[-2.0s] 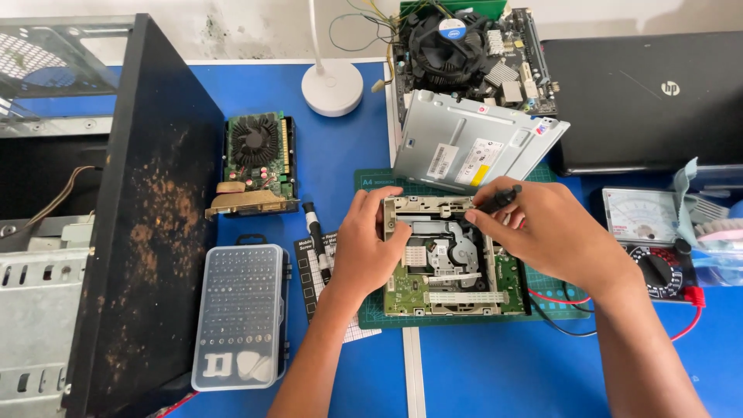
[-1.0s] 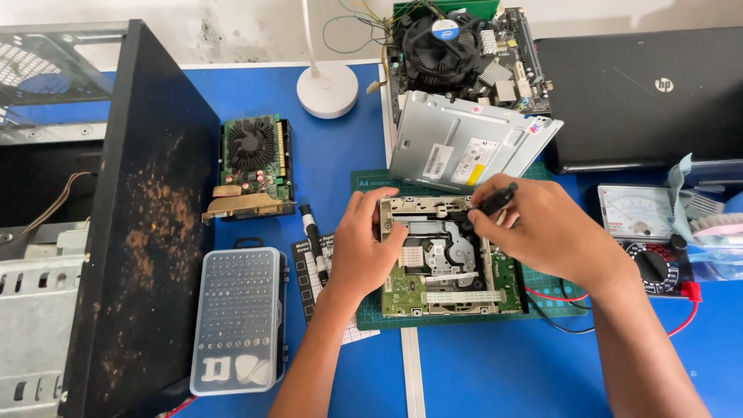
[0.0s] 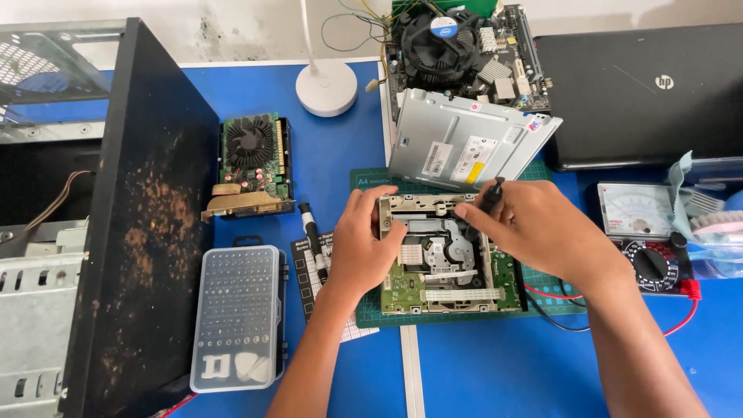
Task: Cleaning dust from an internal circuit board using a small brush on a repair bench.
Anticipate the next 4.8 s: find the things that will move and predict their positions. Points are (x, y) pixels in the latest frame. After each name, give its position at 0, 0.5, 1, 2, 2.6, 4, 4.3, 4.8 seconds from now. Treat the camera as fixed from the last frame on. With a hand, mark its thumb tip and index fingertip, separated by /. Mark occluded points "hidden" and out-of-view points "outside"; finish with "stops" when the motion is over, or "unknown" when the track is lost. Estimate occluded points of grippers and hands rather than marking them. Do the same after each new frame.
small black cleaning brush: (489, 202) (489, 205) (493, 200) (477, 222) (473, 216) (454, 238) stops
right hand: (457, 209)/(492, 239) (461, 206)/(524, 229) (464, 203)/(505, 227) (450, 235)/(513, 248) (444, 225)/(442, 235) (429, 248)/(497, 283) (430, 249)/(510, 271) (429, 251)/(451, 276)

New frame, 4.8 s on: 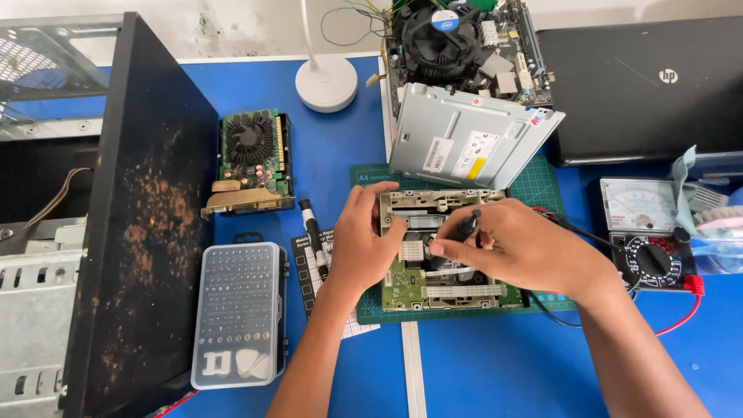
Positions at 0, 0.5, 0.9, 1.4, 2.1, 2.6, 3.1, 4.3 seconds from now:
small black cleaning brush: (459, 233) (460, 229) (464, 219) (474, 212) (458, 219) (448, 215) (457, 202) (461, 201)
right hand: (431, 246)/(453, 272) (432, 242)/(436, 253) (442, 227)/(434, 225) (448, 218)/(449, 230) (435, 225)/(429, 229) (429, 222)/(420, 213) (445, 208)/(441, 196) (442, 209)/(441, 206)

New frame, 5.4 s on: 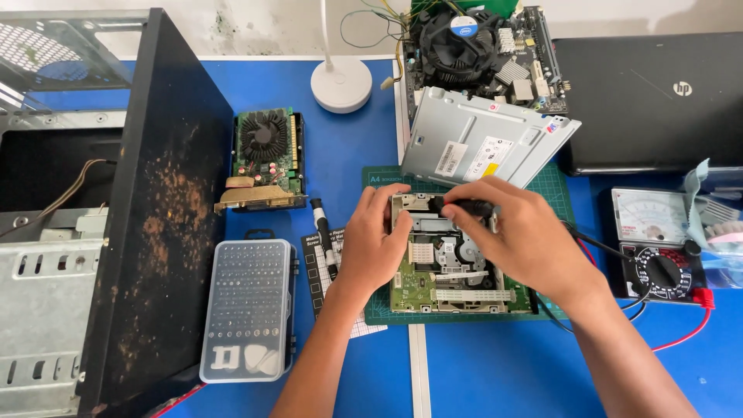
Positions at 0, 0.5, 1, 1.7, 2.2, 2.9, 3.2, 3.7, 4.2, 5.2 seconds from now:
small black cleaning brush: (464, 208) (472, 204) (461, 217) (474, 203) (466, 208) (501, 199) (503, 197) (532, 193) (533, 188) (535, 197)
right hand: (450, 215)/(445, 204) (467, 211)/(459, 193) (451, 226)/(436, 210) (463, 208)/(462, 194) (456, 216)/(451, 205) (485, 200)/(486, 207) (485, 196)/(487, 204) (520, 192)/(518, 204) (517, 184)/(516, 194) (504, 196)/(507, 208)

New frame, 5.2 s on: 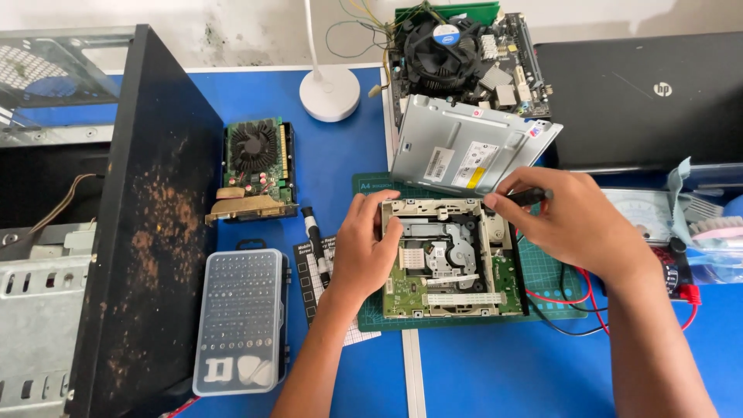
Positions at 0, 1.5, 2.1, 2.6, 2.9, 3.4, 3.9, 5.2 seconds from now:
small black cleaning brush: (520, 200) (523, 218) (530, 218) (524, 248) (528, 253) (531, 237) (530, 248) (520, 221)
right hand: (490, 200)/(494, 211) (495, 210)/(564, 240) (499, 214)/(511, 238) (491, 250)/(519, 278) (494, 260)/(547, 292) (497, 231)/(523, 264) (497, 247)/(574, 285) (487, 215)/(511, 253)

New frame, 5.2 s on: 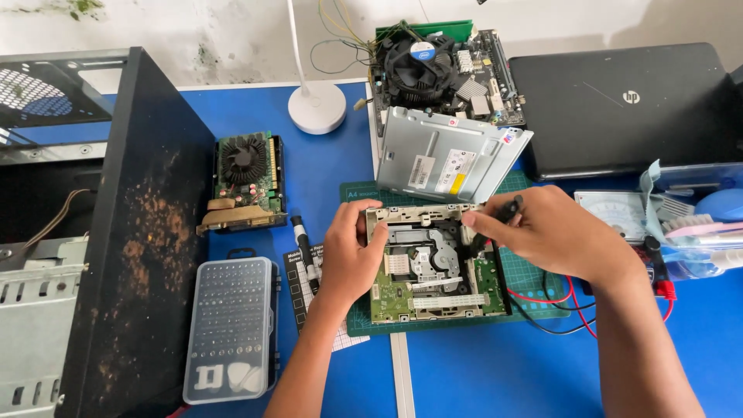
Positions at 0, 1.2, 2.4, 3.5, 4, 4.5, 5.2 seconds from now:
small black cleaning brush: (496, 223) (503, 201) (497, 211) (506, 250) (509, 246) (504, 243) (506, 257)
right hand: (464, 218)/(489, 254) (471, 197)/(481, 221) (461, 211)/(461, 226) (469, 235)/(535, 256) (472, 237)/(506, 278) (468, 230)/(527, 260) (469, 251)/(527, 274)

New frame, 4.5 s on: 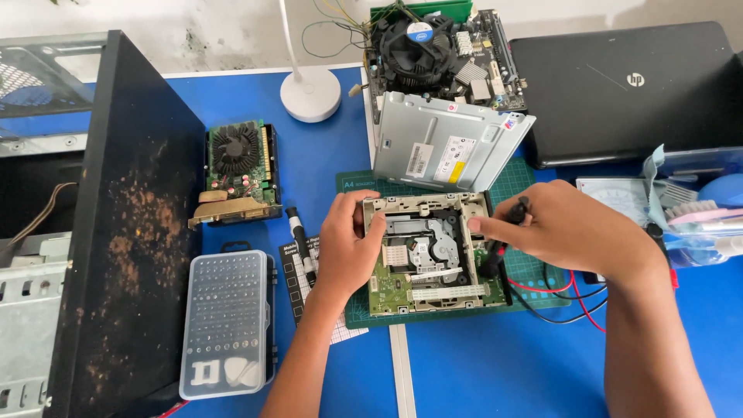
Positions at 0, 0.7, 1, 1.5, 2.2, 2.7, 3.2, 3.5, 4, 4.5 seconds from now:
small black cleaning brush: (506, 233) (508, 248) (510, 237) (512, 229) (508, 237) (509, 246) (472, 222) (422, 231) (423, 248) (434, 195)
left hand: (380, 214)/(380, 198) (381, 214)/(381, 198) (381, 214)/(381, 198) (380, 214)/(380, 198) (380, 214)/(380, 198) (377, 210)/(380, 199) (361, 203)/(376, 191) (359, 199)/(375, 191) (365, 202)/(375, 191) (385, 217)/(371, 186)
right hand: (470, 220)/(530, 250) (471, 241)/(530, 264) (472, 229)/(531, 257) (474, 222)/(525, 259) (467, 231)/(499, 269) (470, 241)/(509, 279) (446, 219)/(444, 232) (408, 241)/(409, 224) (410, 251)/(406, 254) (428, 225)/(417, 197)

